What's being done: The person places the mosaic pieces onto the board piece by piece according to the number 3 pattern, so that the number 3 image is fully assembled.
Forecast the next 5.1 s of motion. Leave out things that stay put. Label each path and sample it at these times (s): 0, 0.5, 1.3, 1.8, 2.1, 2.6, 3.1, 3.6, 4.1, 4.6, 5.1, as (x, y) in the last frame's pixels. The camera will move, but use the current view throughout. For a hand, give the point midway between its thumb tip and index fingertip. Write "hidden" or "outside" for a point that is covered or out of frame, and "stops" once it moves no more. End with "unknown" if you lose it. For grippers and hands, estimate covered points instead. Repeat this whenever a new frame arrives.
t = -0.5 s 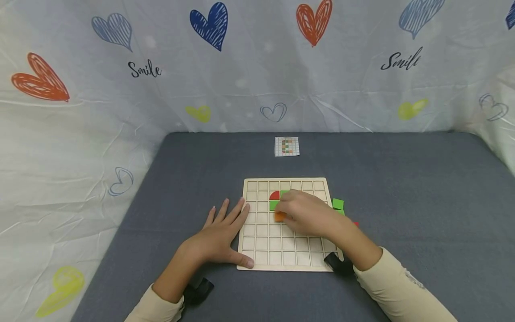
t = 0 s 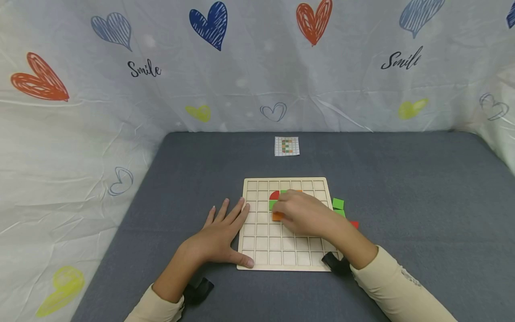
green square tile: (338, 204) (338, 204) (338, 204) (338, 204) (338, 204) (338, 204) (339, 204) (339, 201) (340, 200) (330, 204) (320, 208)
right hand: (280, 218) (279, 219) (278, 219) (278, 220) (290, 219) (332, 206) (338, 204) (339, 203) (339, 203) (329, 207) (318, 209)

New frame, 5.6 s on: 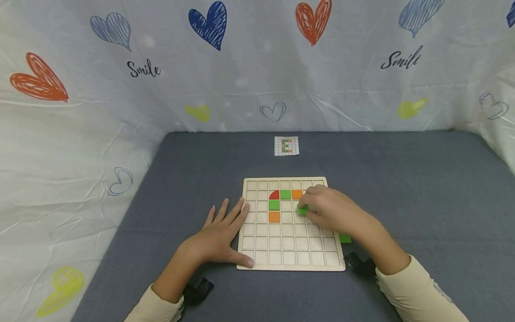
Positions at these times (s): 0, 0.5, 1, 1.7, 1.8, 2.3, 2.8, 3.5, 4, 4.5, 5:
green square tile: (303, 210) (294, 214) (288, 218) stops
green square tile: (340, 214) (340, 214) (340, 214) (340, 214) (340, 214) (340, 214) (340, 214) (339, 215) (339, 212) (338, 212) (326, 215)
right hand: (303, 213) (294, 216) (290, 219) (288, 219) (288, 219) (287, 221) (324, 213) (338, 216) (338, 215) (337, 215) (325, 217)

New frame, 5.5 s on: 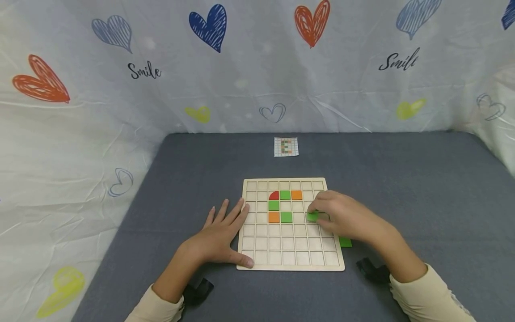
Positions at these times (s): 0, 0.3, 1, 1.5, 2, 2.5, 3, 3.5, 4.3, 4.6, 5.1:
green square tile: (313, 216) (303, 218) (285, 225) (277, 230) stops
right hand: (311, 219) (302, 220) (284, 228) (283, 231) (278, 235) (280, 234) (325, 227) (347, 229) (357, 227) (355, 226) (343, 226)

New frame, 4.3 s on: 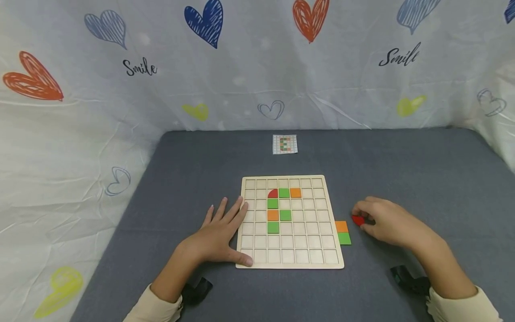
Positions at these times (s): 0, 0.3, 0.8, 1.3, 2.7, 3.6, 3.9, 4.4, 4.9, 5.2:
red quarter-circle tile: (358, 220) (357, 219) (346, 220) (330, 223) (283, 238) (274, 241) stops
right hand: (356, 225) (354, 224) (342, 224) (326, 227) (283, 242) (277, 243) stops

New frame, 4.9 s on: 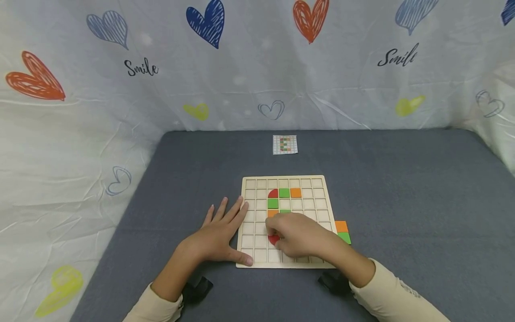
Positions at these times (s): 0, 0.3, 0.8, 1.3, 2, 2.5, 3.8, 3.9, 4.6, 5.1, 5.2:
green square tile: (344, 238) (344, 238) (344, 238) (344, 238) (346, 240) (344, 237) (318, 241) (316, 241) (306, 241) (294, 242) (293, 242)
right hand: (278, 241) (277, 243) (302, 249) (339, 246) (343, 242) (341, 239) (316, 243) (315, 243) (305, 243) (293, 243) (292, 243)

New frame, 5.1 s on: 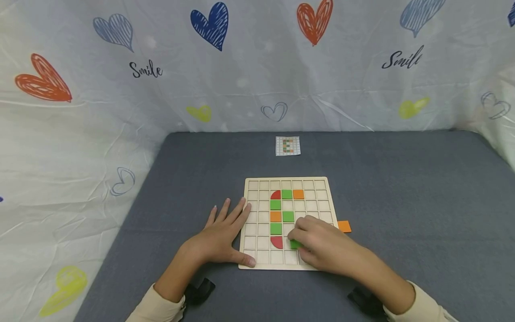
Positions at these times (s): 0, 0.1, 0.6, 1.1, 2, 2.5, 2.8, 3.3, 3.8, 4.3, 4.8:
orange square tile: (344, 226) (344, 226) (344, 226) (344, 226) (344, 226) (344, 226) (344, 226) (344, 225) (344, 225) (334, 233) (329, 236)
right hand: (295, 245) (294, 245) (290, 246) (288, 246) (299, 249) (335, 228) (339, 230) (339, 229) (343, 229) (333, 236) (326, 239)

